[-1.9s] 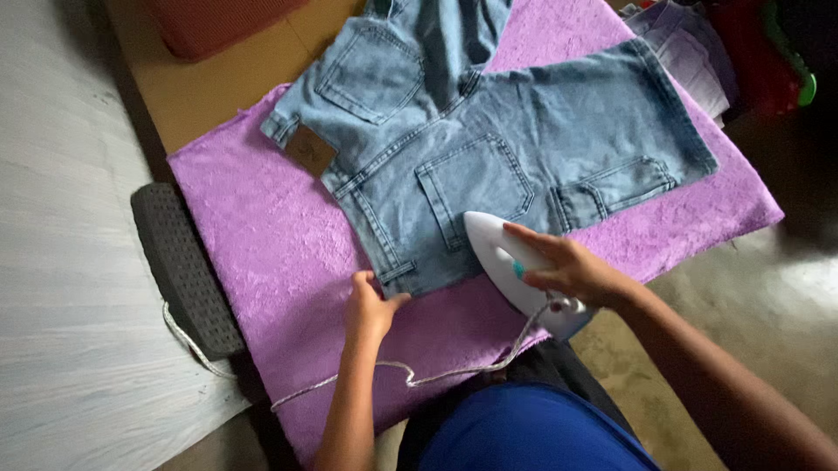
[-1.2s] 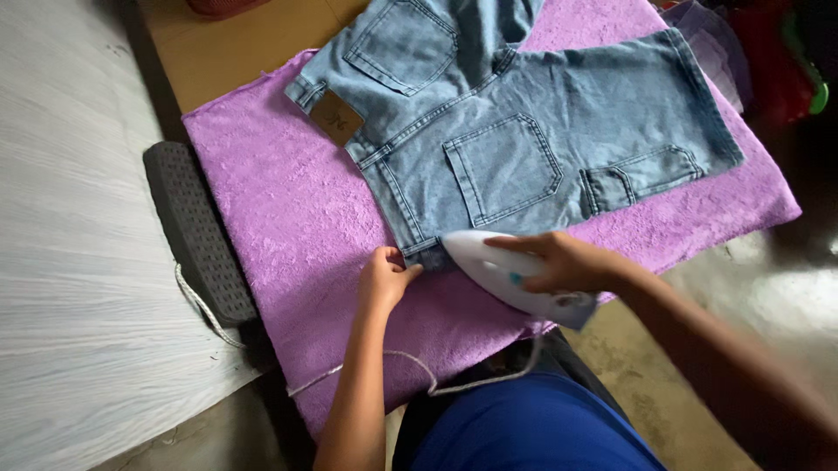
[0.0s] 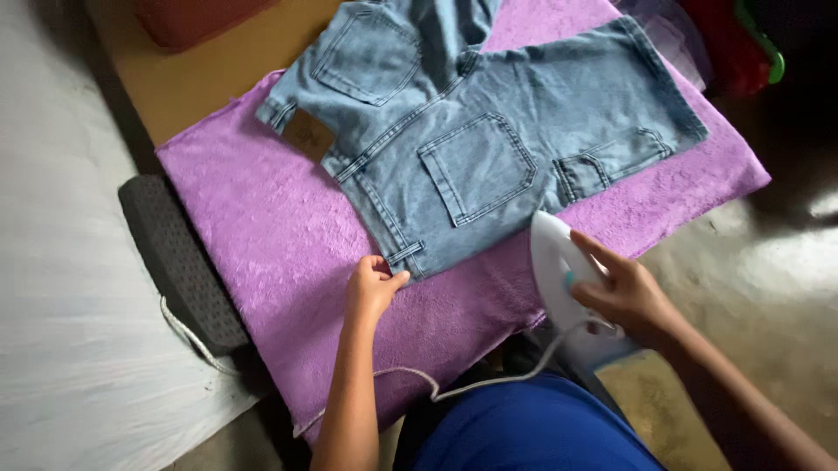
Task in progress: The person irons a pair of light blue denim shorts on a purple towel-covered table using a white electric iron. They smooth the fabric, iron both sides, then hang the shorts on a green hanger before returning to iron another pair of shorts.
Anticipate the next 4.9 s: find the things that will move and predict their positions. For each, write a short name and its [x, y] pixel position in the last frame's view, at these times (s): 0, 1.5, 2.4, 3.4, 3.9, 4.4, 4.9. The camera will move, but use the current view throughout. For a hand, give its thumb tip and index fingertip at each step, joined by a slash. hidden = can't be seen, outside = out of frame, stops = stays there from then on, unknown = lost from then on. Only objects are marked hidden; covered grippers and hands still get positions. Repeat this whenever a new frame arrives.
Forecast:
white electric iron: [572, 284] [534, 231] [532, 139] [514, 201] [502, 216] [469, 211] [489, 163]
right hand: [573, 288]/[578, 234] [525, 216]/[537, 170] [531, 109]/[545, 73] [509, 197]/[484, 160] [500, 211]/[465, 178] [458, 206]/[448, 160] [483, 137]/[502, 97]

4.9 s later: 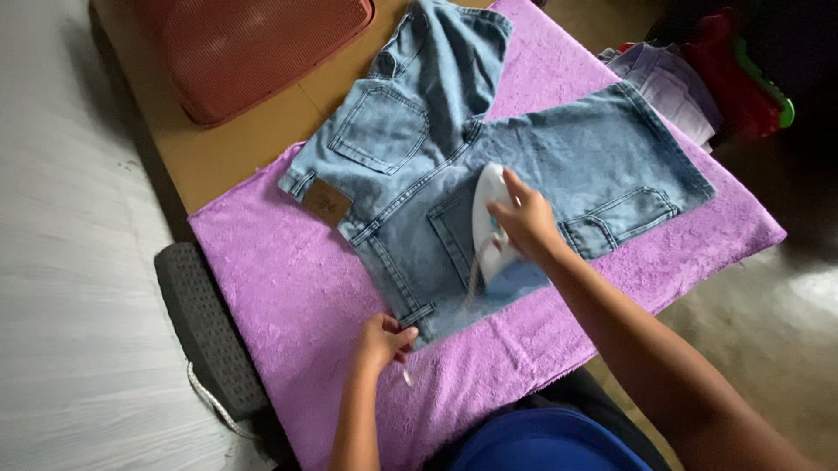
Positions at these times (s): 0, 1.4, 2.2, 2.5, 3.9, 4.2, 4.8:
white electric iron: [500, 229] [535, 180] [630, 110] [598, 123] [624, 143] [658, 135] [638, 129]
left hand: [415, 329]/[401, 329] [541, 164]/[519, 159] [649, 104]/[626, 91] [609, 123]/[597, 101] [635, 144]/[624, 121] [675, 137]/[661, 114] [654, 124]/[632, 109]
right hand: [493, 205]/[510, 167] [666, 142]/[670, 119] [704, 139]/[705, 112] [704, 137]/[705, 110] [708, 137]/[706, 108] [723, 129]/[727, 96] [729, 136]/[726, 101]

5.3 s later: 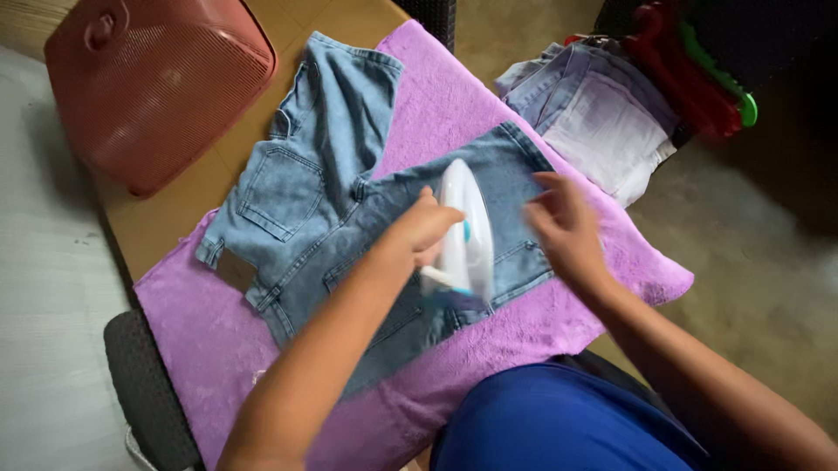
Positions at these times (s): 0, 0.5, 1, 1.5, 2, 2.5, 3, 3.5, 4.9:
white electric iron: [461, 238] [518, 298] [516, 315] [534, 366] [531, 362] [555, 332] [571, 326] [545, 289] [502, 179]
left hand: [462, 212]/[446, 193] [465, 267]/[472, 254] [494, 340]/[457, 287] [491, 357]/[458, 288] [466, 335]/[476, 304] [472, 344]/[483, 311] [475, 347]/[485, 312] [464, 270]/[454, 245] [458, 213]/[454, 175]
right hand: [528, 210]/[538, 182] [521, 311]/[502, 240] [524, 327]/[500, 256] [550, 381]/[522, 305] [535, 374]/[536, 300] [552, 337]/[578, 272] [570, 325]/[585, 258] [534, 283]/[538, 223] [480, 171]/[495, 183]

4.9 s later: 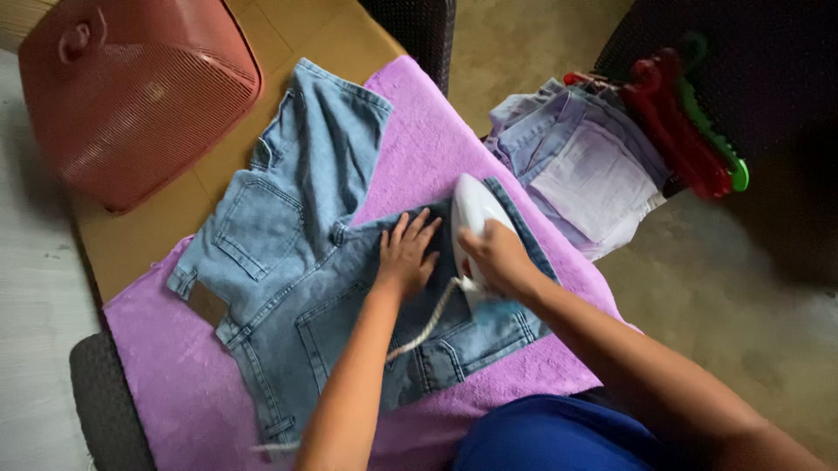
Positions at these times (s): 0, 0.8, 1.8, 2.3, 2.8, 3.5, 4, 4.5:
white electric iron: [482, 238] [452, 258] [397, 282] [381, 276] [375, 268] [393, 292] [381, 277] [378, 264]
left hand: [437, 258]/[437, 219] [353, 233]/[345, 227] [348, 235]/[344, 229] [319, 258]/[313, 252] [352, 289]/[342, 258] stops
right hand: [460, 230]/[475, 240] [432, 248]/[438, 256] [375, 266]/[386, 277] [361, 260]/[369, 274] [355, 252]/[366, 265] [373, 283]/[386, 296] [355, 265]/[373, 275] [352, 245]/[367, 258]

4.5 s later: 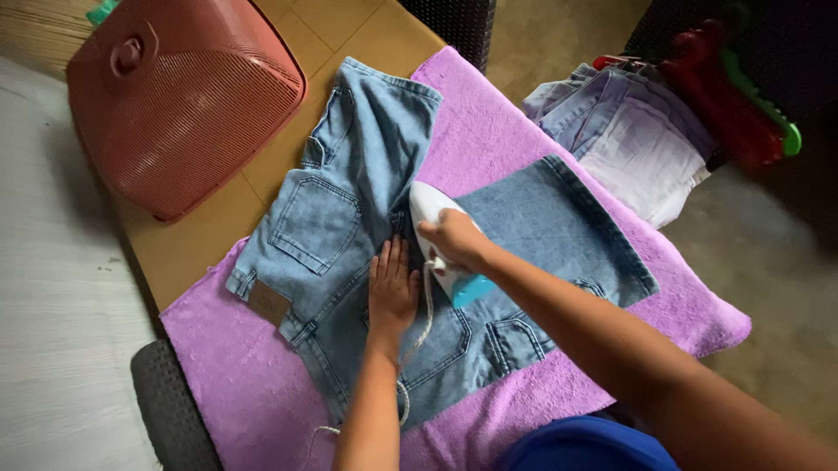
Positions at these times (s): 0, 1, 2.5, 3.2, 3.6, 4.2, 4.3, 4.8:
white electric iron: [445, 242] [527, 203] [492, 254] [469, 250] [480, 242] [471, 242] [484, 243] [488, 241]
left hand: [415, 272]/[402, 242] [419, 267]/[405, 237] [364, 378]/[340, 367] [316, 344]/[310, 358] [308, 348]/[304, 359] stops
right hand: [419, 224]/[432, 237] [505, 180]/[511, 193] [472, 254]/[484, 252] [462, 249]/[474, 244] [475, 236]/[483, 232] [464, 237]/[471, 235] [476, 238]/[482, 235] [479, 235]/[489, 235]

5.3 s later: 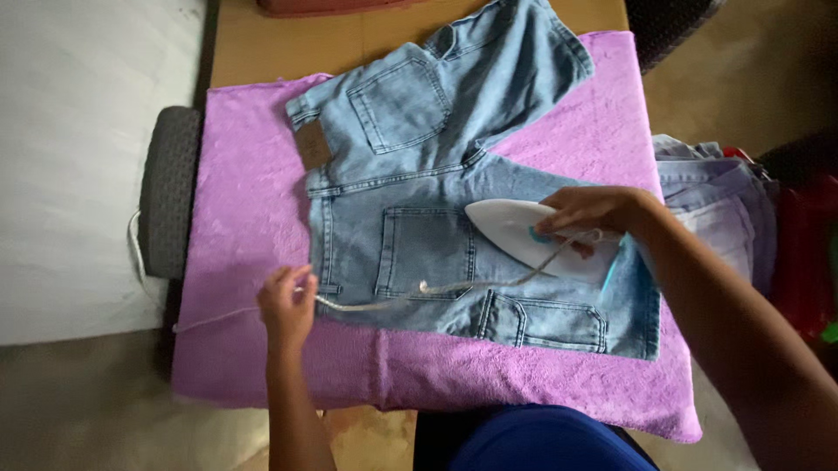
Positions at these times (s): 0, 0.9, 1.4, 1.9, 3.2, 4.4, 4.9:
white electric iron: [541, 237] [303, 307] [39, 249] [78, 225] [161, 311] stops
light blue denim shorts: [458, 194] [458, 194] [458, 194] [458, 194] [566, 93] [562, 231] [665, 304]
left hand: [312, 281]/[309, 268] [237, 321]/[242, 312] [139, 279]/[127, 250] [154, 308]/[128, 298] [335, 87]/[334, 84] [533, 306]/[527, 288] [528, 319]/[554, 278]
right hand: [539, 234]/[544, 243] [387, 278]/[387, 275] [207, 260]/[195, 238] [220, 244]/[204, 223] outside outside/[837, 138] outside

